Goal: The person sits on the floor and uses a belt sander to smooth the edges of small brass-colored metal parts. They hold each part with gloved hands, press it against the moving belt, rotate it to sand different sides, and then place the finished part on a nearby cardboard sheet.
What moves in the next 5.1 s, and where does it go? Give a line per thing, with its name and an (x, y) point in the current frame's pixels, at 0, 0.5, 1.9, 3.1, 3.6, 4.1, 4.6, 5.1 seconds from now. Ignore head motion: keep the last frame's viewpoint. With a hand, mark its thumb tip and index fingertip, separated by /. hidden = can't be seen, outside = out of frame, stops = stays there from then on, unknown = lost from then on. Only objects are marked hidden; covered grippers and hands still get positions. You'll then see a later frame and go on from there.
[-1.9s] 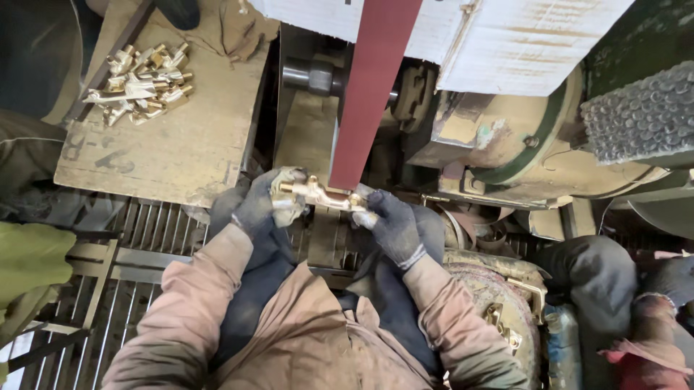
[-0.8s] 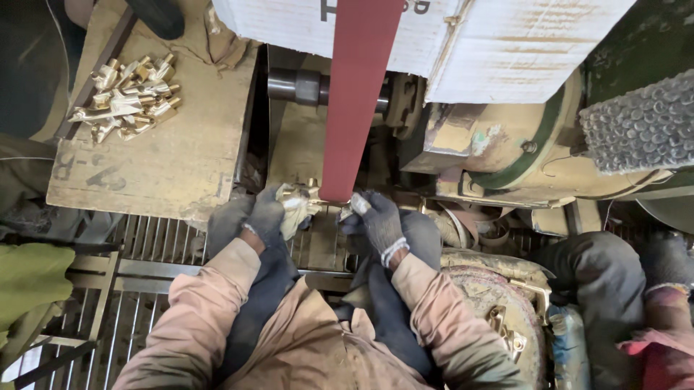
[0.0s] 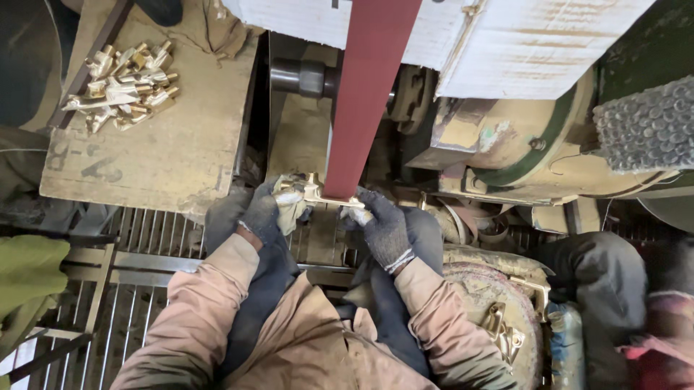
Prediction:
brass faucet body: (322, 197) (319, 197) (359, 302) (335, 255) (337, 203) stops
dirty beige rag: (288, 207) (288, 204) (257, 262) (298, 259) (301, 213) (304, 215) stops
left hand: (299, 191)/(306, 179) (300, 170)/(311, 176) (280, 271)/(274, 234) (314, 274)/(316, 244) (318, 212)/(315, 195) (320, 199)/(324, 193) (326, 198)/(326, 205) (321, 206)/(330, 192)
right hand: (355, 210)/(352, 193) (344, 203)/(343, 203) (364, 276)/(344, 282) (358, 274)/(356, 234) (354, 213)/(359, 188) (357, 204)/(358, 188) (354, 196)/(352, 194) (358, 207)/(359, 188)

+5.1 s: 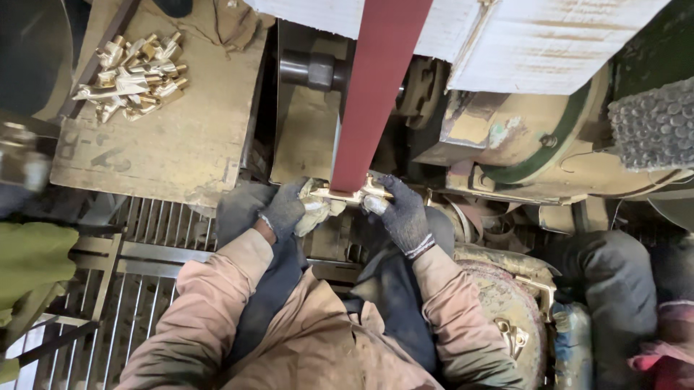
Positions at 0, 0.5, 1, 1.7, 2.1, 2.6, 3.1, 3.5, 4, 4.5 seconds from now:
brass faucet body: (345, 196) (346, 194) (348, 196) (358, 240) (360, 202) (360, 201) (351, 197) (347, 204) (382, 240) (517, 308)
dirty beige rag: (313, 211) (317, 209) (321, 212) (315, 250) (325, 215) (325, 213) (315, 212) (311, 215) (312, 225) (217, 216)
left hand: (331, 198)/(339, 184) (331, 193)/(334, 188) (335, 196)/(335, 193) (324, 247)/(336, 228) (340, 203)/(346, 197) (335, 202)/(341, 196) (326, 199)/(330, 193) (321, 204)/(328, 196) (319, 226)/(327, 205) (191, 191)/(210, 184)
right hand: (367, 199)/(369, 181) (373, 187)/(367, 181) (376, 183)/(368, 186) (385, 256)/(388, 229) (386, 210)/(385, 193) (383, 209)/(381, 193) (373, 202)/(372, 185) (371, 214)/(368, 195) (390, 280)/(394, 242) (516, 325)/(521, 309)

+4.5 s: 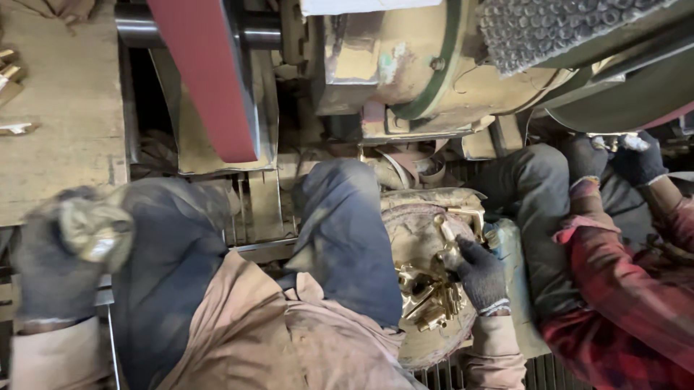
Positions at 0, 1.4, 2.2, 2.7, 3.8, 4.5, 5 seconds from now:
brass faucet body: (9, 129) (9, 129) outside outside (278, 238) (276, 243) (269, 176)
dirty beige rag: (95, 227) (49, 210) outside outside (115, 262) (227, 244) (234, 194)
left hand: (45, 206)/(75, 193) (70, 206)/(31, 188) outside outside (70, 235)/(107, 229) (229, 248)/(234, 218) (254, 200)/(244, 173)
right hand: (451, 256)/(454, 240) (410, 224)/(411, 208) (297, 184)/(291, 171) (312, 202)/(310, 181) (307, 247)/(309, 234) (312, 255)/(298, 217) (299, 191)/(307, 159)

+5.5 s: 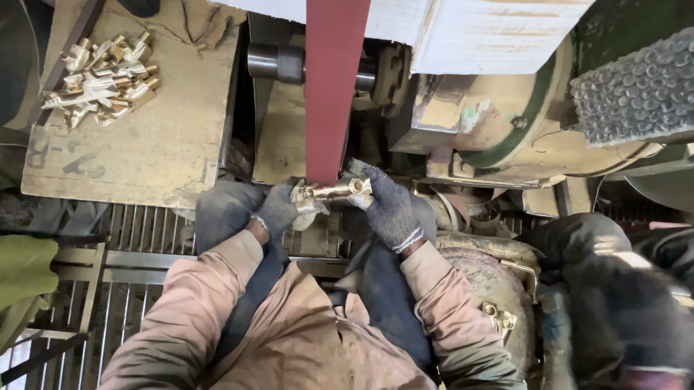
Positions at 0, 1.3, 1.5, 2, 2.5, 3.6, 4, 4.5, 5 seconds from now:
brass faucet body: (332, 191) (327, 187) (327, 186) (319, 191) (327, 235) (307, 183) stops
dirty beige rag: (307, 208) (310, 226) (309, 222) (300, 215) (283, 238) (272, 190) (279, 192) (277, 195) (281, 191)
left hand: (325, 207)/(322, 193) (324, 210)/(330, 206) (323, 207)/(330, 206) (313, 193)/(321, 193) (296, 247)/(302, 213) (285, 176)/(286, 160) (294, 169)/(292, 160) (289, 177)/(291, 163) (290, 169)/(293, 162)
right hand: (351, 196)/(361, 169) (339, 155)/(338, 150) (340, 150)/(335, 152) (337, 157)/(333, 170) (358, 251)/(358, 219) (338, 195)/(336, 184) (336, 178)/(330, 180) (340, 184)/(335, 178) (338, 181)/(333, 183)

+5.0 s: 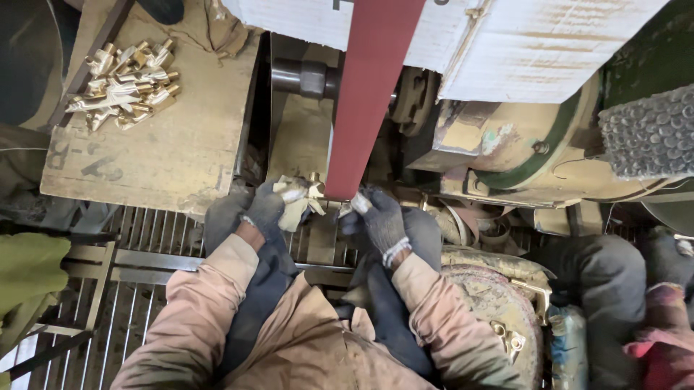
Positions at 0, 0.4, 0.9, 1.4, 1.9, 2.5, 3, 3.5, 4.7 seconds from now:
brass faucet body: (324, 195) (323, 197) (323, 201) (356, 275) (393, 299) (349, 302) (342, 237) (341, 204) (339, 202)
dirty beige rag: (296, 203) (295, 205) (291, 210) (322, 296) (233, 278) (305, 286) (300, 244) (301, 214) (306, 219)
left hand: (306, 181)/(309, 174) (302, 179)/(307, 178) (302, 179)/(315, 185) (341, 307)/(338, 269) (253, 271)/(224, 233) (316, 303)/(325, 268) (316, 257)/(316, 225) (317, 210)/(318, 195) (318, 201)/(327, 195)
right hand: (354, 195)/(348, 196) (353, 207)/(349, 200) (349, 206)/(346, 203) (383, 271)/(355, 250) (408, 259)/(377, 253) (376, 285)/(352, 280) (369, 254)/(370, 226) (361, 211)/(359, 187) (365, 202)/(364, 186)

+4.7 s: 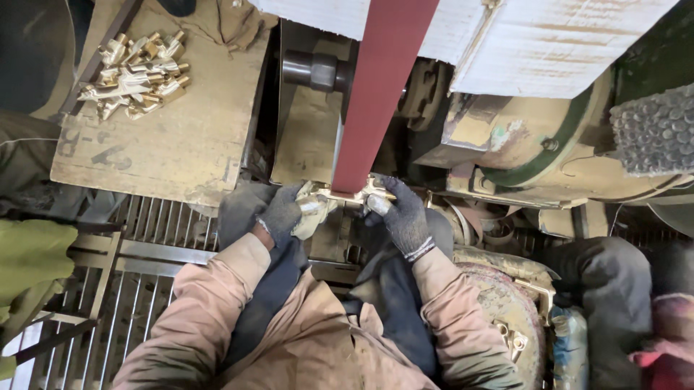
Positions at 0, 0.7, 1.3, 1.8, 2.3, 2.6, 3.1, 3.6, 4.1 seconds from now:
brass faucet body: (346, 196) (346, 193) (350, 204) (365, 214) (361, 202) (354, 203) (348, 193) (345, 237) (369, 263)
dirty beige rag: (312, 212) (317, 210) (317, 223) (318, 225) (325, 214) (313, 216) (314, 210) (303, 231) (331, 247)
left hand: (325, 194)/(333, 189) (328, 196)/(335, 189) (328, 213)/(333, 208) (333, 219)/(341, 207) (337, 198)/(343, 191) (324, 210)/(331, 195) (323, 193)/(330, 193) (314, 228)/(323, 209) (348, 252)/(355, 226)
right hand: (372, 196)/(371, 181) (377, 184)/(371, 189) (385, 197)/(374, 203) (393, 222)/(387, 208) (387, 205)/(381, 197) (379, 209)/(376, 190) (374, 184)/(367, 189) (363, 264)/(355, 248) (382, 306)/(378, 268)

